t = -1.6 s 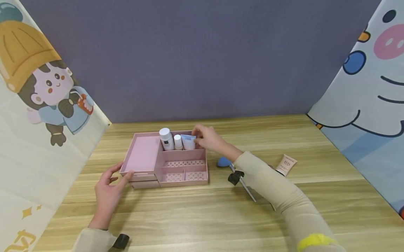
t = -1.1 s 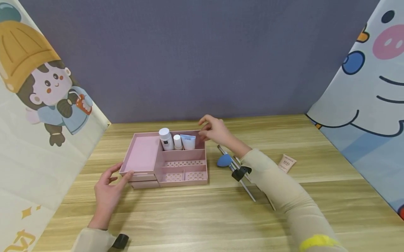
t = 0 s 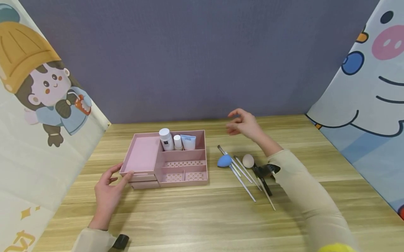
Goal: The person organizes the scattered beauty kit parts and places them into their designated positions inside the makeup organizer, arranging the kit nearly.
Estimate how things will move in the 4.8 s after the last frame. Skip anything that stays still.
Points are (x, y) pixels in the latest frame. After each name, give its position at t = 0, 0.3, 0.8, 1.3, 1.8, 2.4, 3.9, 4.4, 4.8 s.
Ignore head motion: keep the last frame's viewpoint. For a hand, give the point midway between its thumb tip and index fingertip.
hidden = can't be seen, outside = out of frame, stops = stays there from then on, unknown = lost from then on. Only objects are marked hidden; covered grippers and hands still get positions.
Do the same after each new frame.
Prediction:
beige BB cream tube with black cap: (285, 167) (285, 167) (285, 167) (285, 167) (285, 167) (284, 168) (285, 162) (285, 154) (285, 148)
right hand: (229, 120) (241, 120) (258, 124) (273, 133) (287, 144) (296, 157) (293, 154) (295, 144) (295, 138)

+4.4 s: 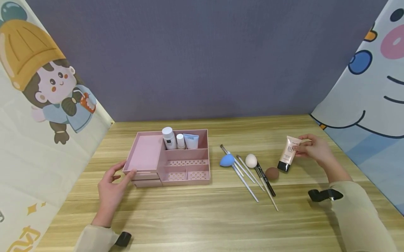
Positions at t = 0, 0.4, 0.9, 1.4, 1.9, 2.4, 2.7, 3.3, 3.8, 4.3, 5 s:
beige BB cream tube with black cap: (288, 154) (288, 148) (282, 141) (273, 138) (260, 137) (250, 137) (240, 138) (223, 136) (211, 135) (204, 134) (203, 139)
right hand: (299, 144) (299, 139) (294, 132) (283, 127) (269, 126) (258, 127) (247, 128) (230, 127) (218, 127) (210, 127) (208, 133)

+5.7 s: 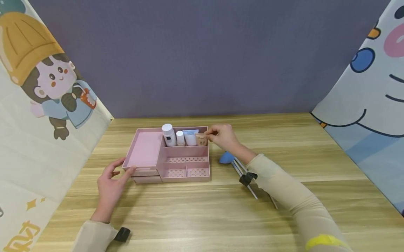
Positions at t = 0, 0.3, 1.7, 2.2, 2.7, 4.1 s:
right hand: (207, 136) (206, 136) (240, 139) (255, 149) (266, 167) (271, 186)

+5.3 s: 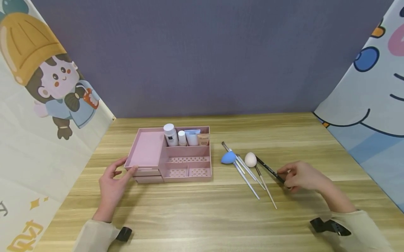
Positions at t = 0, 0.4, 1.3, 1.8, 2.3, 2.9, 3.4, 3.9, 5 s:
black makeup pencil: (272, 172) (273, 167) (255, 157) (239, 156) (222, 157) (207, 157) (201, 157) (193, 154) (189, 157)
right hand: (285, 180) (287, 177) (269, 167) (255, 165) (239, 165) (225, 164) (218, 162) (209, 157) (201, 155)

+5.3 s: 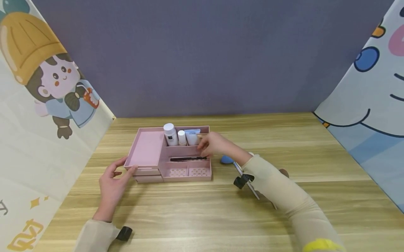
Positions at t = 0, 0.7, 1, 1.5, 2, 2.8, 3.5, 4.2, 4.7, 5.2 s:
blue makeup sponge: (227, 160) (227, 160) (227, 160) (227, 160) (228, 158) (228, 155) (223, 155) (207, 158) (192, 161) (179, 166)
right hand: (202, 154) (208, 151) (216, 149) (226, 153) (229, 158) (231, 157) (225, 155) (210, 158) (195, 161) (181, 166)

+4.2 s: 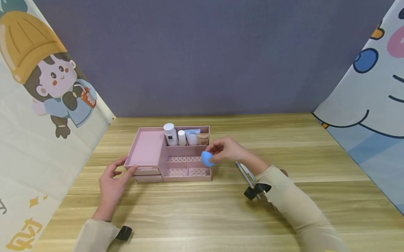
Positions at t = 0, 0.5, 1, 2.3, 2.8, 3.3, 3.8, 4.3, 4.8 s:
blue makeup sponge: (208, 159) (193, 161) (179, 167) (170, 171) stops
right hand: (210, 158) (195, 161) (182, 166) (172, 173) (172, 170) (184, 165) (203, 158) (231, 149) (245, 149)

